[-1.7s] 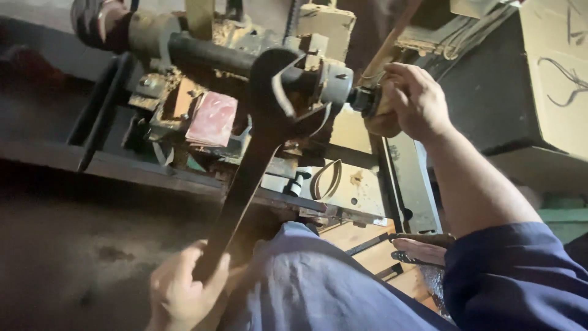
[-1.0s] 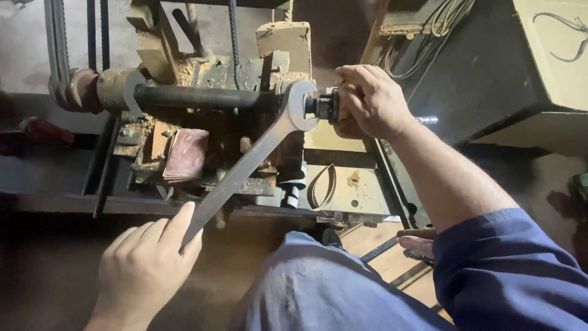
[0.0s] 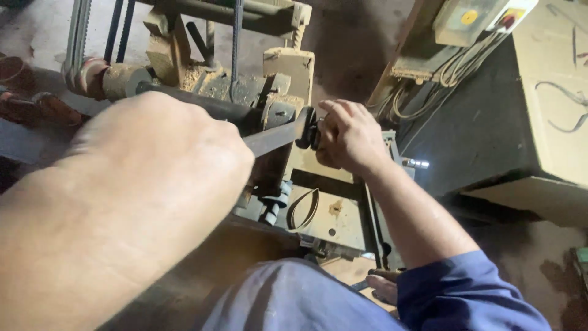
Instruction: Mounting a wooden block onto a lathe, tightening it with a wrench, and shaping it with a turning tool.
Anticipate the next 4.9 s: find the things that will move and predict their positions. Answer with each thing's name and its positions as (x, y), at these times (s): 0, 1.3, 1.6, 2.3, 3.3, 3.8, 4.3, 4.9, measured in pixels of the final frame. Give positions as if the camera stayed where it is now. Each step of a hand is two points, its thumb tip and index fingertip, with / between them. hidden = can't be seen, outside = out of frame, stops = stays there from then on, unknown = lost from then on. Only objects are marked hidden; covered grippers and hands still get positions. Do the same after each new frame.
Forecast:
large open-end wrench: (255, 146) hidden hidden hidden (293, 132) (314, 111) (370, 56) (331, 61)
bowl-shaped wooden block: (329, 140) (413, 112) (413, 112) (413, 112) (338, 135) stops
left hand: (193, 192)/(228, 150) (361, 98)/(391, 74) (378, 112)/(417, 83) (349, 101)/(383, 72) (292, 170)/(289, 172) unknown
right hand: (321, 128)/(321, 105) (383, 153)/(385, 116) unknown

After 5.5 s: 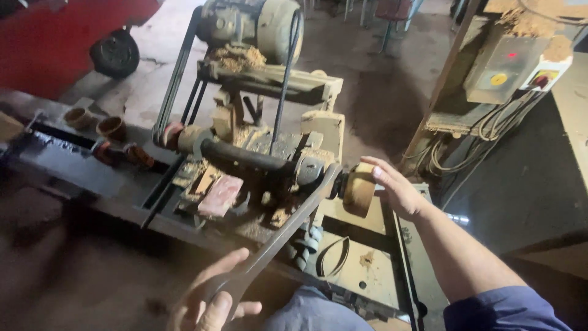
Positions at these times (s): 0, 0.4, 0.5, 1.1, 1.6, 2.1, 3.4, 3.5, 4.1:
large open-end wrench: (274, 245) (297, 250) (295, 256) outside (221, 315) (241, 268) (235, 265) stops
bowl-shaped wooden block: (360, 189) (356, 193) (353, 192) (345, 195) (347, 195) (357, 192) (361, 186) stops
small grey stone: (266, 198) (266, 198) (266, 198) (266, 198) (266, 198) (266, 198) (249, 192) (245, 193) hidden
left hand: (229, 293)/(239, 251) (251, 326)/(266, 330) outside outside outside (226, 285)/(231, 271) (254, 194)/(250, 185) (250, 195)/(244, 188) (272, 161)/(265, 152)
right hand: (372, 170)/(359, 161) (368, 177)/(357, 163) (367, 177)/(356, 163) (357, 186)/(351, 166) (360, 178)/(354, 164) (370, 174)/(361, 162) stops

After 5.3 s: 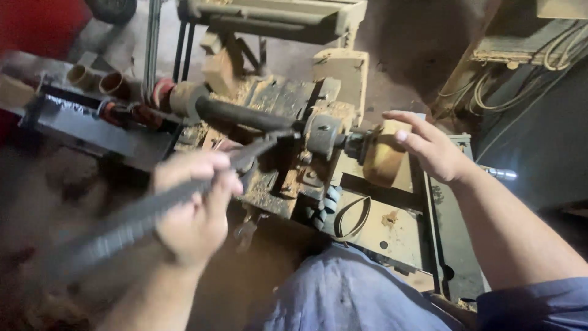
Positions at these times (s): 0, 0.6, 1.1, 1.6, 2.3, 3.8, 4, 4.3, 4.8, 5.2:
bowl-shaped wooden block: (386, 153) (364, 161) (364, 162) (367, 158) (373, 155) (391, 151) (376, 156) stops
long iron tongs: (188, 190) (255, 242) (271, 234) (262, 226) (271, 202) (269, 190) stops
left hand: (236, 163)/(218, 164) (255, 280)/(231, 237) (256, 265)/(264, 275) (226, 274)/(245, 296) (254, 265)/(265, 260) (250, 286)/(261, 284) (252, 293)/(255, 292) (248, 298)/(253, 293) (219, 248)/(227, 251) (219, 184)/(207, 182)
right hand: (390, 137)/(381, 116) (384, 137)/(371, 122) (385, 137)/(373, 120) (386, 134)/(371, 121) (397, 162)/(382, 117) (418, 116)/(413, 128) (418, 114)/(413, 113) unknown

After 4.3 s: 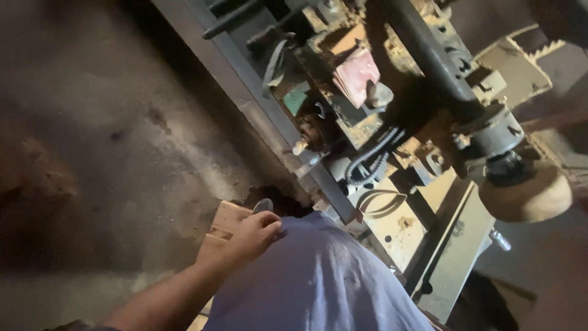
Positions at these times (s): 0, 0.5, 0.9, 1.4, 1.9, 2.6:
blue-grey sandpaper strip: (275, 64) (275, 64) (279, 59) (260, 72) (226, 150) (272, 243)
left hand: (280, 223)/(283, 221) (256, 152)/(258, 159) (288, 85)/(275, 73) (258, 81)/(262, 79) (217, 161)/(220, 169) (265, 254)/(263, 244)

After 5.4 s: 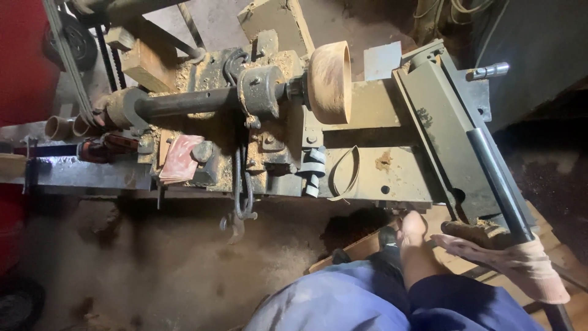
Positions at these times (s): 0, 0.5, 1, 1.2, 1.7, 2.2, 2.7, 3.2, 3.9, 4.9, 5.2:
blue-grey sandpaper strip: hidden hidden (255, 302) (242, 299) (193, 307) outside outside outside outside (277, 266) (302, 142)
right hand: (407, 216)/(404, 216) (403, 215)/(394, 218) (303, 279)/(308, 280) outside/(236, 300) (177, 329)/(180, 311) outside/(148, 329) outside (187, 330)/(183, 315) outside (294, 240)/(302, 231) (316, 91)/(328, 85)

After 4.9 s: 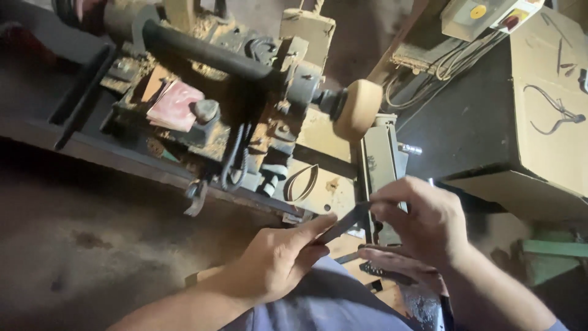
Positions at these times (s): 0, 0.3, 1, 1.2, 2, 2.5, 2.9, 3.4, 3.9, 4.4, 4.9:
blue-grey sandpaper strip: (342, 225) (372, 143) (375, 102) (378, 106) (380, 101) (376, 103) (367, 100) (379, 104) (378, 103) (363, 96) (360, 99)
left hand: (324, 252)/(332, 218) (351, 164)/(359, 138) (364, 129)/(376, 103) (365, 131)/(377, 107) (367, 128)/(378, 103) (363, 126)/(373, 100) (355, 126)/(360, 104) (366, 128)/(378, 100) (359, 127)/(372, 101) (353, 118)/(354, 103) (348, 121)/(351, 107)
right hand: (368, 208)/(376, 202) (394, 114)/(401, 113) (381, 77)/(388, 80) (384, 78)/(391, 83) (381, 89)/(391, 77) (375, 91)/(384, 76) (373, 87)/(381, 75) (383, 88)/(390, 78) (382, 89)/(390, 78) (365, 83)/(371, 73) (363, 87)/(365, 77)

